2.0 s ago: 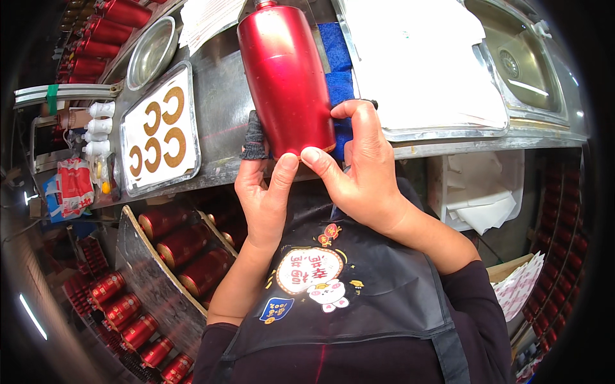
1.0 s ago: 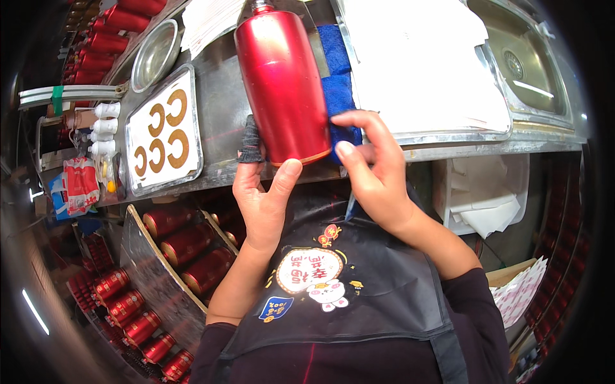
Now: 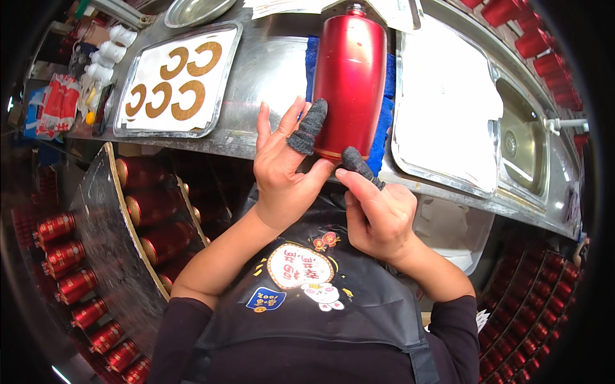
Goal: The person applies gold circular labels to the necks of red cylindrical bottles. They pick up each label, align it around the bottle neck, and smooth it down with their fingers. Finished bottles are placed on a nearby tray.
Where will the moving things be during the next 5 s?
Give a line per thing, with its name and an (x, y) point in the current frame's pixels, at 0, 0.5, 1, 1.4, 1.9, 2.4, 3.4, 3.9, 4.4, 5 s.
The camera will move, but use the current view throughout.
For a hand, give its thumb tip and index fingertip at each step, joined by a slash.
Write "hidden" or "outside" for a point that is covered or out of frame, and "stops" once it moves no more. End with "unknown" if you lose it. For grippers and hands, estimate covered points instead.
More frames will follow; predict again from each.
red bottle: (350, 84) (356, 84) (351, 80) (350, 84) (350, 85) (363, 85) (353, 90) (354, 87) (357, 82) (351, 70)
clear decal with gold lettering: hidden hidden hidden hidden hidden (455, 94) (449, 79) (447, 62) (476, 60) outside
blue scraper: hidden hidden hidden hidden hidden hidden (468, 84) (473, 64) (510, 90) (519, 47)
left hand: (328, 156)/(330, 127) (314, 144)/(301, 99) (349, 149)/(344, 94) (338, 154)/(314, 89) (343, 156)/(316, 89) (331, 144)/(305, 82) (338, 176)/(306, 98) (346, 183)/(309, 92) (352, 176)/(314, 83) outside
right hand: (356, 192)/(343, 174) (327, 184)/(321, 167) (363, 188)/(364, 169) (363, 191)/(364, 172) (363, 190)/(363, 168) (320, 205)/(311, 177) (450, 56)/(465, 44) (455, 41)/(456, 39) (492, 42)/(493, 46) unknown

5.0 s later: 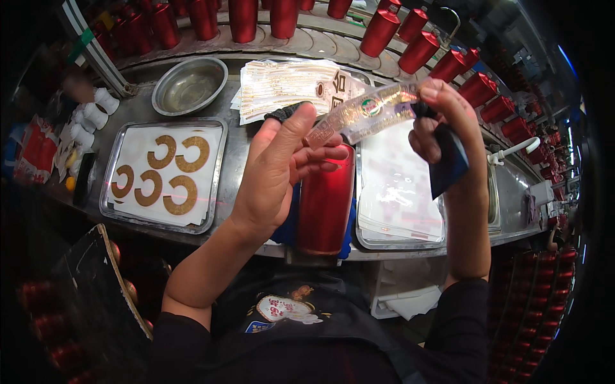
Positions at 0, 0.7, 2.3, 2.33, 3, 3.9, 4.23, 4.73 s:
clear decal with gold lettering: (363, 110) (324, 214) (329, 210) stops
blue scraper: (448, 163) (366, 272) hidden hidden hidden hidden hidden hidden
left hand: (302, 113)/(310, 126) (282, 217)/(271, 186) (321, 231)/(321, 177) (322, 231)/(323, 178) unknown
right hand: (429, 86)/(418, 92) (359, 231)/(356, 232) (333, 230)/(341, 182) (331, 230)/(339, 182) (333, 233)/(336, 188) (339, 228)/(351, 178) (336, 230)/(346, 179) (329, 232)/(335, 179)

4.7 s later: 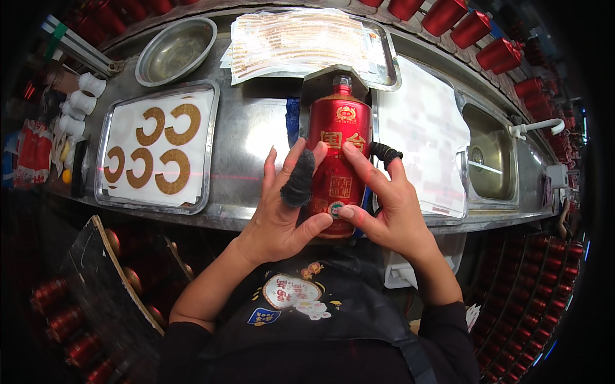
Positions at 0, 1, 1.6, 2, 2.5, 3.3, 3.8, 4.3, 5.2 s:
blue scraper: hidden hidden hidden hidden hidden hidden (365, 219) (319, 122) (375, 89)
left hand: (334, 225)/(319, 150) (335, 221)/(329, 150) (334, 217)/(329, 147) (322, 211)/(314, 142) (324, 213)/(321, 148) (323, 220)/(312, 142) (326, 234)/(300, 151) (329, 233)/(302, 149) (312, 203)/(290, 146)
right hand: (342, 209)/(349, 145) (338, 208)/(345, 144) (343, 208)/(352, 141) (350, 204)/(356, 143) (348, 215)/(354, 147) (367, 204)/(380, 140) (367, 216)/(374, 195) (335, 125)/(322, 104) (368, 116)/(369, 102)

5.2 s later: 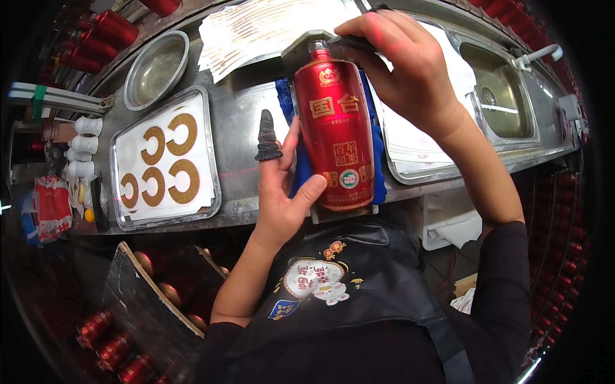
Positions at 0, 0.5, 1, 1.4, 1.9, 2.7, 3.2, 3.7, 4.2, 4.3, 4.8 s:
red bottle: (335, 132) (334, 132) (337, 130) (333, 130) (331, 133) (333, 134) (332, 134) (336, 128) (346, 158) (333, 107) (336, 130)
clear decal with gold lettering: (345, 151) (345, 149) (344, 151) (329, 152) (313, 154) (341, 145) (358, 147) (352, 159) (351, 161) (353, 158) (362, 141)
blue scraper: (351, 44) (360, 176) (365, 195) (348, 180) (386, 175) (396, 124) (405, 170) (338, 125) (269, 110) (287, 120) (377, 178)
left hand: (321, 177)/(286, 126) (301, 188)/(260, 131) (357, 191)/(319, 119) (356, 204)/(306, 121) (353, 203)/(302, 122) (349, 191)/(302, 126) (371, 216)/(337, 160) (351, 191)/(318, 152) (349, 188)/(278, 149) (346, 187)/(273, 149) (353, 193)/(290, 140)
right hand: (353, 74)/(347, 58) (370, 192)/(356, 191) (367, 182)/(365, 186) (357, 178)/(358, 182) (381, 169)/(389, 163) (381, 121)/(392, 120) (390, 175)/(404, 168) (337, 138)/(333, 123) (297, 128)/(291, 121) (316, 167)/(306, 163) (383, 199)/(375, 197)

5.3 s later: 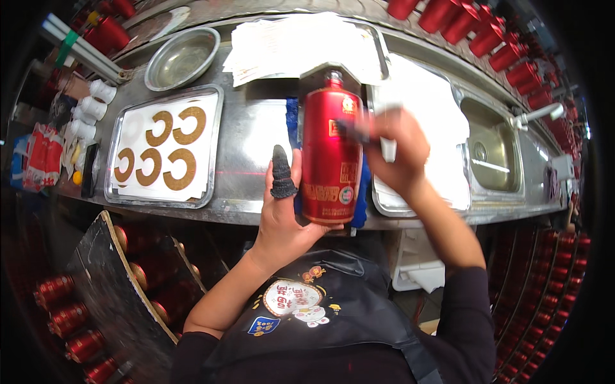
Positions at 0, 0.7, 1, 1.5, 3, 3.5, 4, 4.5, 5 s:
red bottle: (332, 154) (329, 154) (326, 153) (327, 152) (340, 134) (150, 312) (113, 378) (116, 375) hidden
clear decal with gold lettering: (347, 171) (318, 168) (316, 167) (319, 166) hidden hidden hidden hidden hidden
blue scraper: (354, 130) (362, 164) (348, 202) (379, 202) hidden hidden hidden hidden (375, 221)
left hand: (339, 226)/(300, 158) (318, 223)/(288, 142) (303, 201)/(278, 141) (292, 198)/(273, 148) (342, 60)/(325, 62) (75, 317)/(75, 310) (94, 383)/outside (95, 381)/outside (52, 347)/(53, 349)
right hand: (357, 134)/(357, 122) (363, 193)/(362, 180) (353, 221)/(356, 215) (372, 196)/(378, 196) (336, 202)/(367, 143) (283, 260)/(213, 226) (304, 202)/(261, 145) (318, 198)/(297, 143) (355, 187)/(336, 174)

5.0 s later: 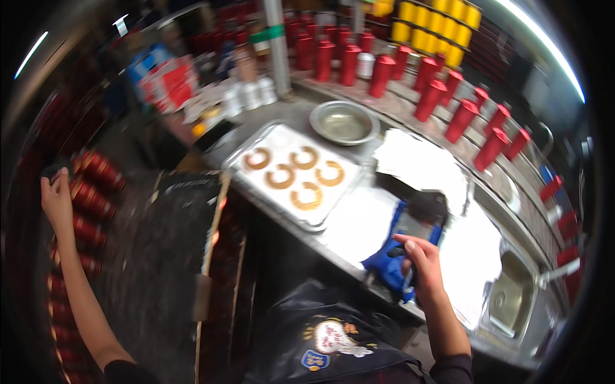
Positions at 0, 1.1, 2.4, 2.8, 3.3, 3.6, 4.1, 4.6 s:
blue scraper: (407, 279) (425, 280) hidden hidden (474, 280) (484, 282) (501, 284) outside
red bottle: hidden (398, 99) (367, 179) stops
white cover sheet: (471, 261) (471, 261) (471, 261) (458, 249) (459, 253) (470, 254) (493, 237) outside
left hand: (65, 170)/(60, 173) (383, 66)/(389, 76) (332, 122)/(350, 131) (325, 132)/(338, 142) (299, 134)/(316, 143) (290, 143)/(306, 150) (289, 145)/(306, 152) (286, 140)/(301, 148)
right hand: (407, 247)/(397, 239) (439, 274)/(433, 267) (432, 274)/(439, 262) (421, 273)/(425, 266) (485, 253)/(482, 255) (489, 254)/(503, 252) (512, 255)/(514, 250) outside

